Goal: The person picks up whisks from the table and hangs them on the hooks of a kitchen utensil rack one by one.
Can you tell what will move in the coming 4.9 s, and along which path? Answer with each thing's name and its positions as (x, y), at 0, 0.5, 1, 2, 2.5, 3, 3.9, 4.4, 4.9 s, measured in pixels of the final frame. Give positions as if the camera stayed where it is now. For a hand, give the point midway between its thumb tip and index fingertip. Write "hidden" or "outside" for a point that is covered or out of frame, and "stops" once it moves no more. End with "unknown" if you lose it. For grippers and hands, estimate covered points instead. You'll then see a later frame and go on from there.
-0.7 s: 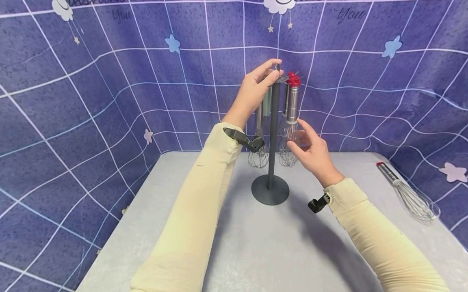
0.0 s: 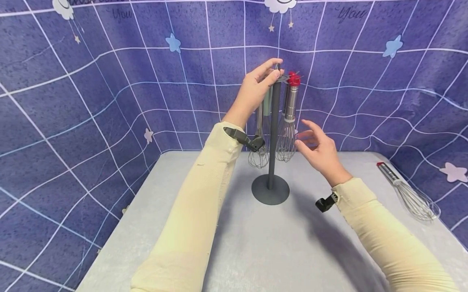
steel whisk with red cap: (401, 186) (401, 186) (401, 186) (401, 186) (401, 186) (401, 186) (394, 184) stops
right hand: (294, 131) (314, 133) (338, 137) (370, 151) (387, 160) (398, 173) (395, 182) stops

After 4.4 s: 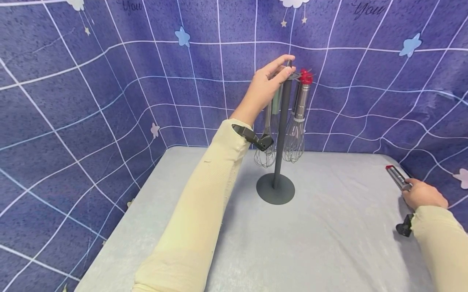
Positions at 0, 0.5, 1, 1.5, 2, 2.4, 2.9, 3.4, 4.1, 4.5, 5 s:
steel whisk with red cap: (407, 189) (406, 187) (407, 182) (396, 181) (392, 176) (389, 172) (380, 164) (367, 157) (356, 151) (354, 149) (354, 145)
right hand: (404, 188) (402, 186) (400, 181) (386, 181) unknown

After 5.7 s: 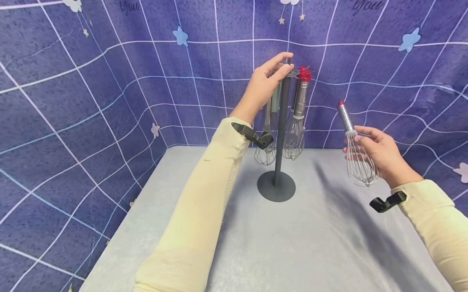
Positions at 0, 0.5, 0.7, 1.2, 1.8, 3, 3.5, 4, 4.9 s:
steel whisk with red cap: (352, 135) (350, 131) (350, 130) (351, 129) (351, 125) (348, 120) (346, 119) (343, 117) (342, 117)
right hand: (348, 132) (346, 128) (345, 128) (348, 126) (348, 122) (345, 117) (343, 117) stops

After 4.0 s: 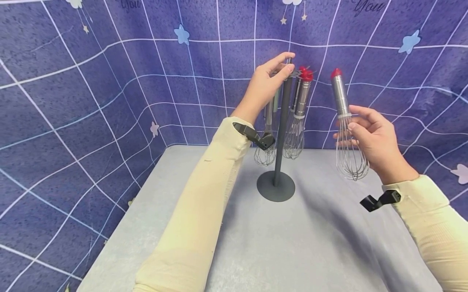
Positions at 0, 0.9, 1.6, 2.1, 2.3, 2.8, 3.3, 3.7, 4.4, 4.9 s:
steel whisk with red cap: (344, 118) (343, 117) (338, 119) (334, 121) (333, 121) (330, 123) (327, 124) (324, 125) (317, 125) (311, 125)
right hand: (342, 116) (341, 117) (336, 119) (332, 120) (331, 121) (327, 122) (324, 124) (321, 124) (315, 126) (309, 126)

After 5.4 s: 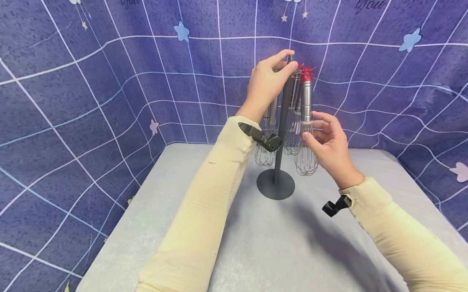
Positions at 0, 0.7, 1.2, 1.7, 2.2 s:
right hand: (304, 124) (299, 124) (296, 128) (297, 133) (298, 136)

